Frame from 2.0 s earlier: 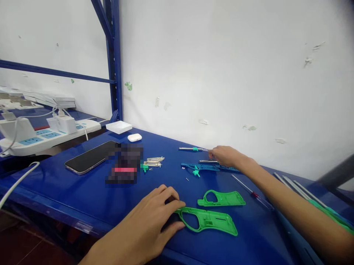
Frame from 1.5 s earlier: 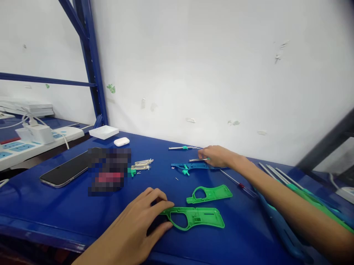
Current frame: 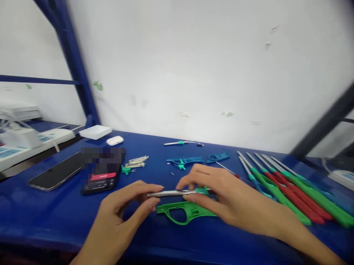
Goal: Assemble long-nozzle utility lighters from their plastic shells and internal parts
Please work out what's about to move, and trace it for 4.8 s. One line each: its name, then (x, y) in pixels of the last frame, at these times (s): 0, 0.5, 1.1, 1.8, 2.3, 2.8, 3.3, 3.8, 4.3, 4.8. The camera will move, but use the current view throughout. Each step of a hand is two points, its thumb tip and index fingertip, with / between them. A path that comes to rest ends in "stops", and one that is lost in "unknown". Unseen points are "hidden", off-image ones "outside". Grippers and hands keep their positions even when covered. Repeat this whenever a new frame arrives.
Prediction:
metal nozzle tube with teal collar and wire: (183, 193) (174, 194) (167, 204) (161, 209) (155, 208) (148, 210) (147, 213) (143, 212) stops
left hand: (155, 196)/(158, 189) (145, 197)/(150, 191) (141, 203)/(144, 206) (154, 215)/(162, 206) (152, 208)/(163, 205) (143, 211)/(157, 206) (141, 213)/(155, 210) (154, 219)/(168, 215) (154, 219)/(168, 218) (155, 216)/(166, 217)
right hand: (185, 199)/(176, 194) (194, 203)/(185, 188) (185, 207)/(179, 207) (182, 208)/(176, 209) (180, 208)/(171, 202) (184, 204)/(181, 207) (191, 214)/(187, 201) (197, 217)/(197, 214) (198, 214)/(195, 212) (197, 214)/(197, 212)

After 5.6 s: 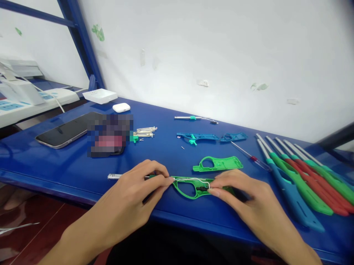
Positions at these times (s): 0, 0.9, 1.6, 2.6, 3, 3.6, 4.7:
green lighter shell half: (200, 188) (198, 188) (211, 187) (211, 186) (203, 188) (202, 188) (207, 188)
metal nozzle tube with teal collar and wire: (148, 177) (145, 176) (146, 176) (148, 172) (144, 172) (133, 169) (133, 169)
teal plastic trigger: (134, 138) (134, 138) (134, 138) (134, 138) (134, 138) (136, 138) (193, 177)
left hand: (164, 183)/(173, 187) (163, 181)/(170, 186) (196, 187)/(197, 192) (194, 180)/(196, 188) (194, 176)/(195, 181) (132, 136)/(134, 138) (185, 178)/(192, 180)
right hand: (210, 189)/(210, 191) (220, 198)/(206, 187) (221, 200)/(207, 187) (216, 196)/(207, 184) (216, 193)/(209, 189) (218, 192)/(209, 189) (214, 193)/(209, 190)

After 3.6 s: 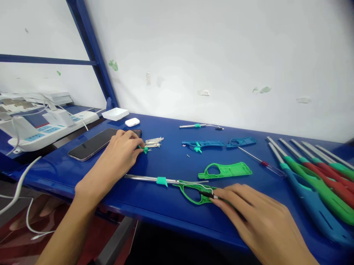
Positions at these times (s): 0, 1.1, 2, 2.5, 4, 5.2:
green lighter shell half: (204, 193) (207, 193) (207, 194) (207, 194) (210, 194) (212, 190)
metal nozzle tube with teal collar and wire: (156, 180) (156, 180) (156, 180) (156, 180) (151, 171) (154, 172)
teal plastic trigger: (145, 149) (197, 183) (196, 185) (197, 188) (202, 193) (203, 192)
left hand: (142, 147)/(144, 149) (189, 184)/(196, 186) (188, 187)/(199, 184) (190, 183)/(196, 183) (187, 182)/(193, 190) (193, 185)/(201, 186)

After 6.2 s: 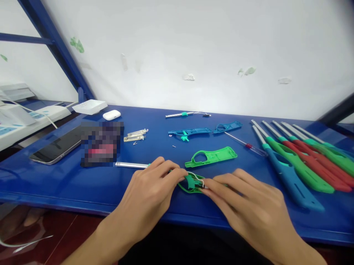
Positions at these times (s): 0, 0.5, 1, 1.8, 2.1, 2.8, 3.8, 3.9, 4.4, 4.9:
green lighter shell half: (199, 183) (203, 184) (205, 184) (213, 191) (201, 185) (197, 187) (200, 187) stops
metal nozzle tube with teal collar and wire: (142, 166) (150, 163) (156, 162) (157, 169) (160, 171) (131, 182) (133, 183) (133, 183) (133, 185) (133, 187)
teal plastic trigger: (191, 182) (195, 182) (197, 180) (201, 187) hidden hidden hidden hidden hidden hidden
left hand: (173, 176)/(187, 176) (178, 175)/(190, 176) (190, 190)/(196, 184) (187, 199)/(198, 189) (175, 177)/(186, 172) (168, 182)/(187, 181) (171, 183)/(189, 183) (171, 184)/(190, 183) (166, 184)/(192, 182) (168, 184)/(193, 182)
right hand: (209, 187)/(204, 185) (217, 194)/(207, 185) (220, 195)/(209, 185) (220, 197)/(211, 185) (203, 195)/(193, 188) (211, 193)/(196, 189) (212, 191)/(198, 188) (211, 190)/(198, 187) (210, 188)/(199, 186) (212, 190)/(197, 185)

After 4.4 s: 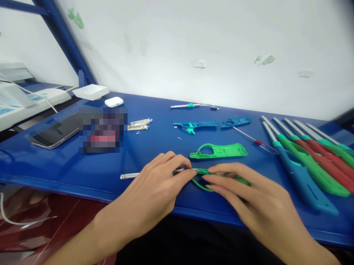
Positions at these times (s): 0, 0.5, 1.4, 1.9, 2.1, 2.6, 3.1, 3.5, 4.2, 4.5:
green lighter shell half: (207, 181) (208, 181) (211, 180) (213, 180) (212, 179) (214, 179) (213, 179) (214, 180) (225, 181) (226, 181)
metal nozzle tube with teal collar and wire: (136, 175) (136, 176) (136, 178) (136, 177) (134, 177) (135, 176) (137, 176) (140, 175) (146, 176) (146, 175)
left hand: (170, 176)/(198, 175) (173, 176)/(199, 175) (173, 179)/(205, 171) (171, 179)/(204, 173) (173, 176)/(201, 167) (179, 173)/(200, 171) (180, 173)/(200, 173) (187, 173)/(201, 175) (196, 169)/(204, 175) (196, 169)/(205, 175)
right hand: (218, 183)/(205, 180) (219, 185)/(204, 178) (218, 192)/(205, 180) (218, 191)/(205, 181) (220, 189)/(204, 181) (218, 190)/(204, 182) (218, 189)/(206, 182) (219, 189)/(206, 183) (235, 185)/(226, 181) (235, 183)/(225, 180)

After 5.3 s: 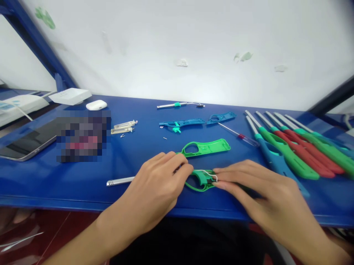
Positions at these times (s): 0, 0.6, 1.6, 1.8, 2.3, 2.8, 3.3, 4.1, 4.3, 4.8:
metal nozzle tube with teal collar and wire: (130, 180) (145, 176) (150, 175) (149, 174) (149, 175) (149, 174) (148, 174) (145, 177) stops
left hand: (178, 171)/(190, 175) (203, 192)/(206, 179) (204, 195)/(212, 183) (193, 192)/(209, 182) (198, 196)/(208, 183) (197, 196)/(208, 184) (197, 196)/(208, 184) (193, 195)/(206, 185) stops
right hand: (220, 180)/(214, 182) (224, 182)/(213, 182) (233, 194)/(214, 177) (231, 186)/(215, 180) (231, 189)/(216, 183) (230, 199)/(217, 184) (225, 180)/(213, 185) (225, 195)/(212, 181) (226, 195)/(211, 180) (223, 194)/(209, 178)

